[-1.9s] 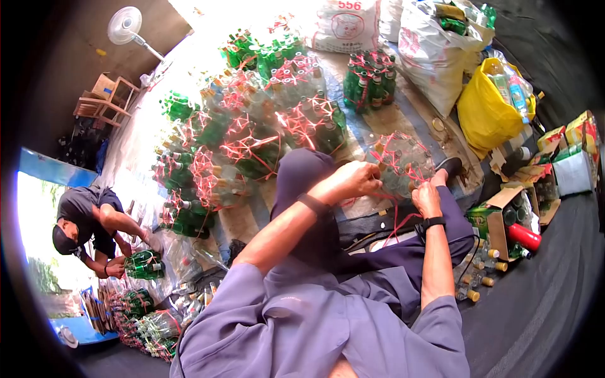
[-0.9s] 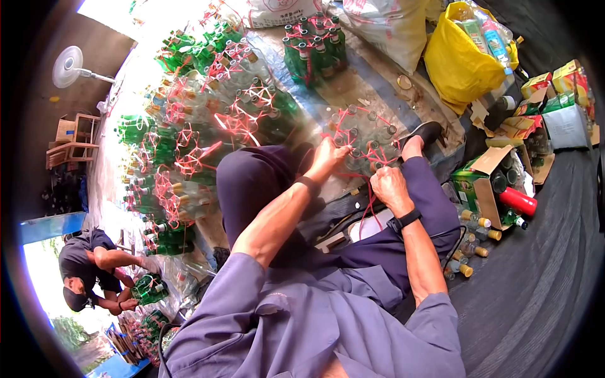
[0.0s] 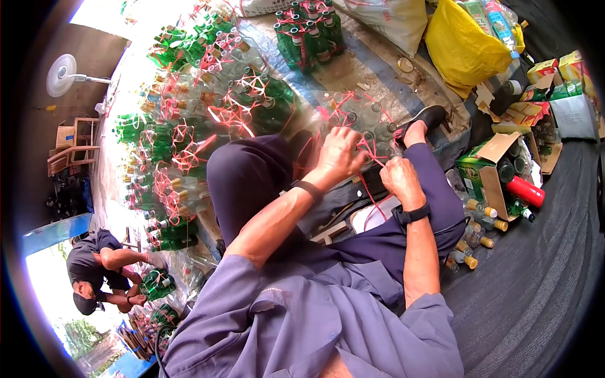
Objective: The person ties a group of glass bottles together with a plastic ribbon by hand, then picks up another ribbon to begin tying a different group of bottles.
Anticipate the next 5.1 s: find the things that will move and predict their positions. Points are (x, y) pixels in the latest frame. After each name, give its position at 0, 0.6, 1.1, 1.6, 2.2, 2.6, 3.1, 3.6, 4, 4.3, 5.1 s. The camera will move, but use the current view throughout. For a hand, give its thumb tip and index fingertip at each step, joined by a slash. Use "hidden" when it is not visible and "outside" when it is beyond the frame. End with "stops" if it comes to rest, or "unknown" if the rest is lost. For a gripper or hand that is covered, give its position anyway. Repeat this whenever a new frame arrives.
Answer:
red plastic ribbon: (372, 156) (383, 157) (386, 158) (388, 158) (388, 148) (389, 146) (397, 146) (396, 146) (397, 144) (395, 145) (391, 142)
left hand: (365, 151)/(357, 134) (378, 158)/(373, 125) (375, 150)/(373, 126) (374, 147)/(374, 127) (373, 148)/(373, 127) (376, 146)/(377, 124) (391, 147)/(393, 141) (391, 145)/(392, 141) (389, 144)/(391, 140) (389, 145)/(389, 139) (382, 141)/(384, 135)
right hand: (384, 166)/(389, 170) (396, 160)/(397, 164) (398, 163)/(399, 168) (398, 165)/(403, 173) (399, 135)/(403, 140) (397, 137)/(396, 141) (390, 140)/(396, 143) (392, 139)/(395, 144) unknown

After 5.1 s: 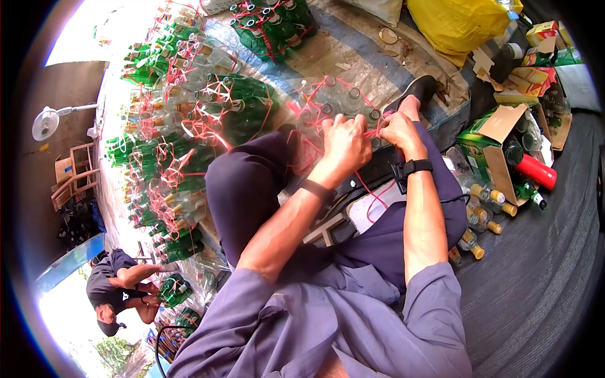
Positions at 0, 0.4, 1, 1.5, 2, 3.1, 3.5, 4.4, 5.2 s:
bundle of clear glass bottles: (336, 109) (336, 109) (336, 109) (336, 109) (337, 110) (335, 131) stops
red plastic ribbon: (374, 132) (369, 131) (364, 130) (367, 131) (367, 136) (320, 169) (331, 169) (344, 172) (343, 178)
left hand: (361, 134)/(362, 127) (350, 131)/(348, 126) (339, 122)/(339, 118) (337, 122)/(340, 121) (354, 149)/(342, 124) (300, 148)/(283, 124) (299, 151)/(290, 145) (330, 176)/(324, 137) (327, 164)/(322, 134)
right hand: (383, 131)/(382, 126) (384, 131)/(381, 126) (385, 127)/(383, 127) (383, 125)/(389, 132) (385, 129)/(391, 143) (323, 185)/(328, 187) (337, 182)/(346, 186) (347, 179)/(351, 180) (348, 183)/(351, 186)

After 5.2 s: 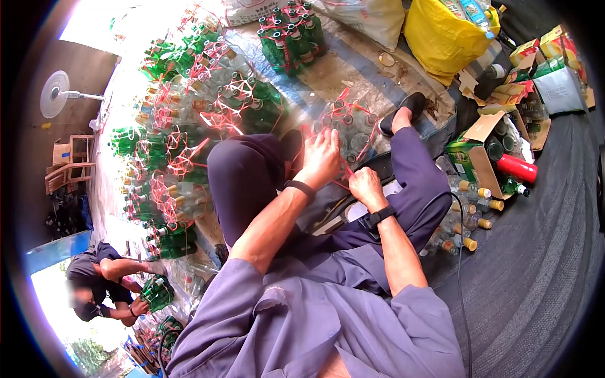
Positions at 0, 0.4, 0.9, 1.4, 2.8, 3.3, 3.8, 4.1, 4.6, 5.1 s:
bundle of clear glass bottles: (344, 131) (343, 131) (342, 131) (342, 131) (338, 128) (341, 127) (347, 126) (347, 126) (347, 124) (351, 120)
red plastic ribbon: (348, 170) (348, 170) (347, 172) (348, 172) (361, 155) stops
left hand: (336, 155)/(334, 128) (336, 156)/(333, 128) (334, 154)/(333, 134) (335, 153)/(334, 135) (335, 152)/(333, 130) (337, 155)/(335, 129) (336, 146)/(336, 133) (335, 145)/(335, 135) (343, 137)/(347, 127) (357, 152)/(360, 131)
right hand: (353, 174)/(355, 178) (355, 173)/(355, 178) (350, 177)/(355, 181) (355, 180)/(357, 185) (366, 150)/(366, 157) (366, 152)/(367, 154) (369, 148)/(372, 151) (373, 146)/(374, 149) (360, 147)/(365, 152) (363, 149)/(367, 153)

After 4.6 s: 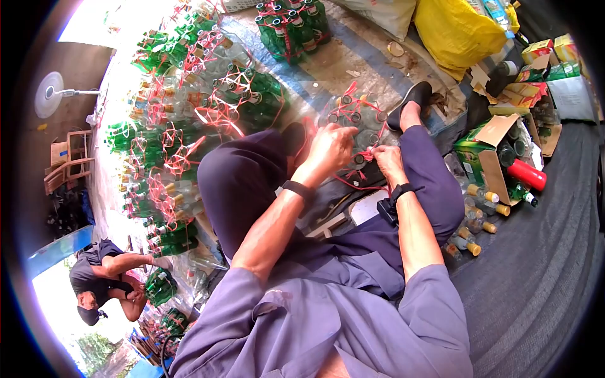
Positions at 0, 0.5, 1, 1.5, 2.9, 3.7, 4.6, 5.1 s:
red plastic ribbon: (366, 155) (368, 152) (367, 151) (362, 151) (355, 147) stops
left hand: (350, 140)/(355, 128) (364, 154)/(368, 131) (360, 156)/(366, 132) (354, 148)/(357, 141) (335, 128)/(336, 128) (336, 128)/(334, 127) (336, 128)/(340, 125) (335, 128)/(339, 125)

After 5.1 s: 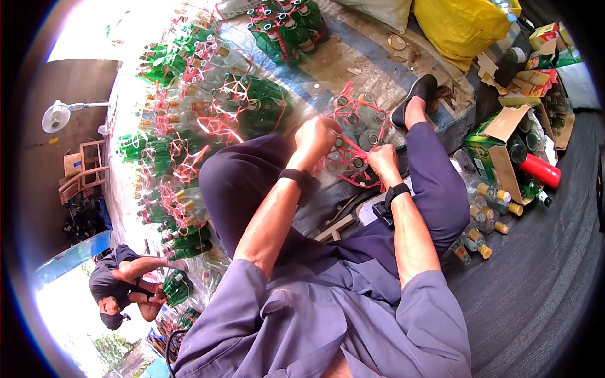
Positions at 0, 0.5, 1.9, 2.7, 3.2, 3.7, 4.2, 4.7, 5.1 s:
red plastic ribbon: (354, 147) (361, 153) (357, 165) (362, 161) (366, 163) (358, 149) (368, 147) (373, 146) (372, 143)
left hand: (333, 131)/(337, 128) (347, 151)/(346, 139) (346, 168)/(335, 123) (352, 161)/(341, 136) (348, 157)/(344, 143) (347, 156)/(341, 138) (347, 154)/(340, 141) (347, 155)/(339, 135) (365, 157)/(367, 123)
right hand: (367, 153)/(370, 154) (376, 150)/(377, 152) (375, 167)/(376, 168) (378, 159)/(379, 161) (380, 164)/(382, 166) (359, 130)/(363, 134) (375, 138)/(382, 143) (374, 141)/(379, 147) (370, 138)/(381, 144)

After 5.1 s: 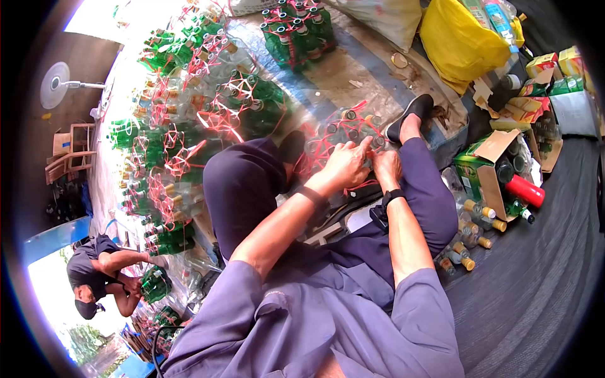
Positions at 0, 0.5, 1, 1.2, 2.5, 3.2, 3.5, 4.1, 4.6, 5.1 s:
red plastic ribbon: (371, 154) (372, 154) (371, 151) (371, 150) (368, 152) (366, 154) (366, 155) (360, 148) stops
left hand: (363, 167)/(369, 135) (354, 164)/(371, 138) (353, 160)/(374, 133) (351, 160)/(374, 133) (352, 151)/(364, 138) (354, 147)/(354, 139) (355, 148)/(352, 140) (346, 137)/(346, 130) (351, 122)/(352, 120) (350, 120)/(353, 119)

